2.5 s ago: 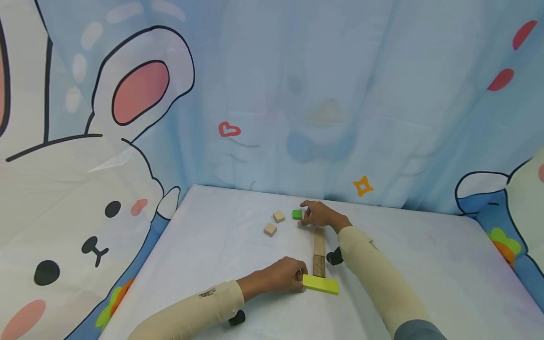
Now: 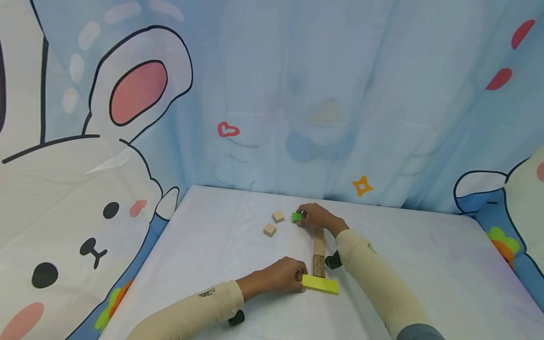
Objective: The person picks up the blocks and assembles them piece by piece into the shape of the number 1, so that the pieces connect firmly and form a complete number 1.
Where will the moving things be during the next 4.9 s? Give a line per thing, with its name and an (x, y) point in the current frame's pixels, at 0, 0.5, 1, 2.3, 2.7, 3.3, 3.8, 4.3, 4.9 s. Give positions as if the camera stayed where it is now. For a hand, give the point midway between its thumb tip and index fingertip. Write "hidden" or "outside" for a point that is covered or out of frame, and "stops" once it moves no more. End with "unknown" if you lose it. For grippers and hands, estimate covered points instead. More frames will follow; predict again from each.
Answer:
green cube block: (297, 217) (297, 217) (300, 219) (304, 218) (308, 218) (312, 219) (315, 219) (319, 220) (322, 221)
right hand: (312, 217) (312, 217) (314, 219) (320, 219) (323, 219) (328, 220) (330, 220) (333, 221) (337, 222)

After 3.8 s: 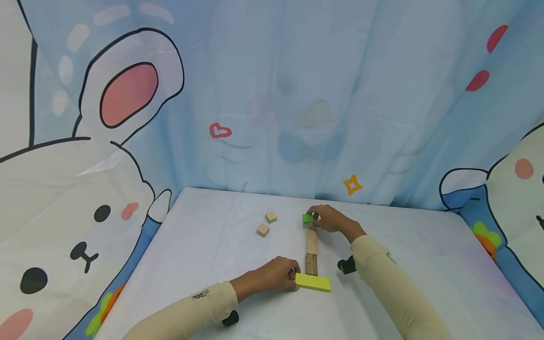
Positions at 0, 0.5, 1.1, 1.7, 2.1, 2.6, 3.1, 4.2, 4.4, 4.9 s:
green cube block: (308, 218) (311, 219) (315, 220) (318, 221) stops
left hand: (312, 278) (313, 278) (313, 278) (313, 278) (313, 277) (313, 277) (313, 278) (313, 278) (313, 278) (307, 265)
right hand: (322, 219) (325, 219) (329, 221) (332, 222) stops

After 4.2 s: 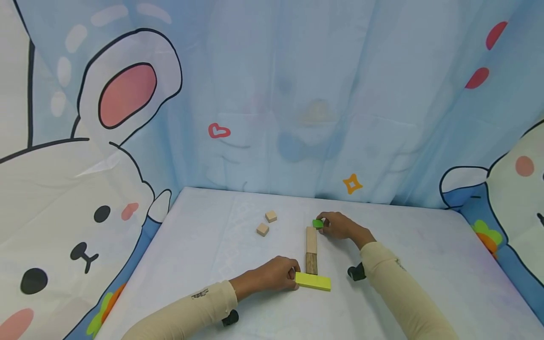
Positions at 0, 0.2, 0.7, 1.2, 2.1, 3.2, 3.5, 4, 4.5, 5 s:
plain wooden cube block: (271, 216) (271, 216) (271, 216) (271, 216) (271, 216) (271, 217) (271, 216) (275, 214) (284, 215) (290, 216)
left hand: (313, 277) (313, 277) (307, 265) (292, 220) (286, 215) (286, 217) (286, 216) (290, 215) (298, 215) (304, 216)

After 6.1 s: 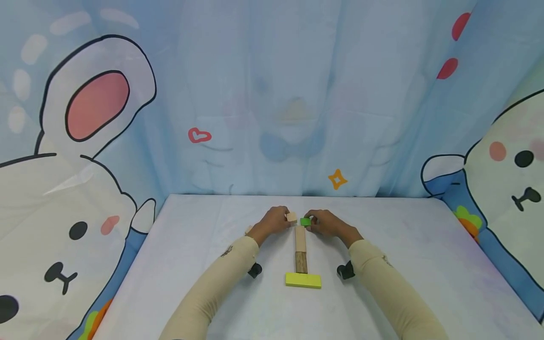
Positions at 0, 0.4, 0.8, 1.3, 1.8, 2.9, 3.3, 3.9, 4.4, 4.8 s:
left hand: (304, 218) (307, 218) (308, 219) (307, 222) (308, 222) (306, 221) (302, 222) (298, 223) (288, 223) (279, 226)

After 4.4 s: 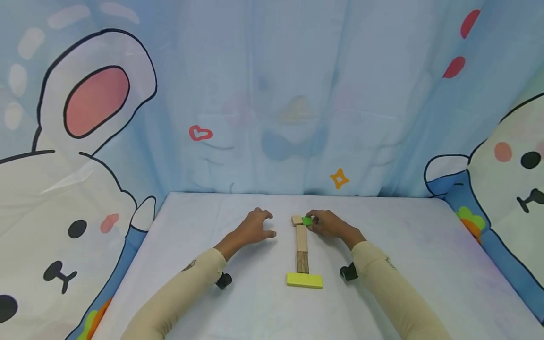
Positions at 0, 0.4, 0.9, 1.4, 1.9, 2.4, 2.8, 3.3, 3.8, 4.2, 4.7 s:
plain wooden cube block: hidden hidden (252, 229) (252, 230) (252, 230) (252, 230) (253, 231) (257, 232) (263, 230) (270, 228) (275, 227)
left hand: (289, 223) (280, 226) (270, 229) (270, 230) (269, 229) (268, 230) (270, 232) (273, 231) (279, 230) (285, 228) (289, 227)

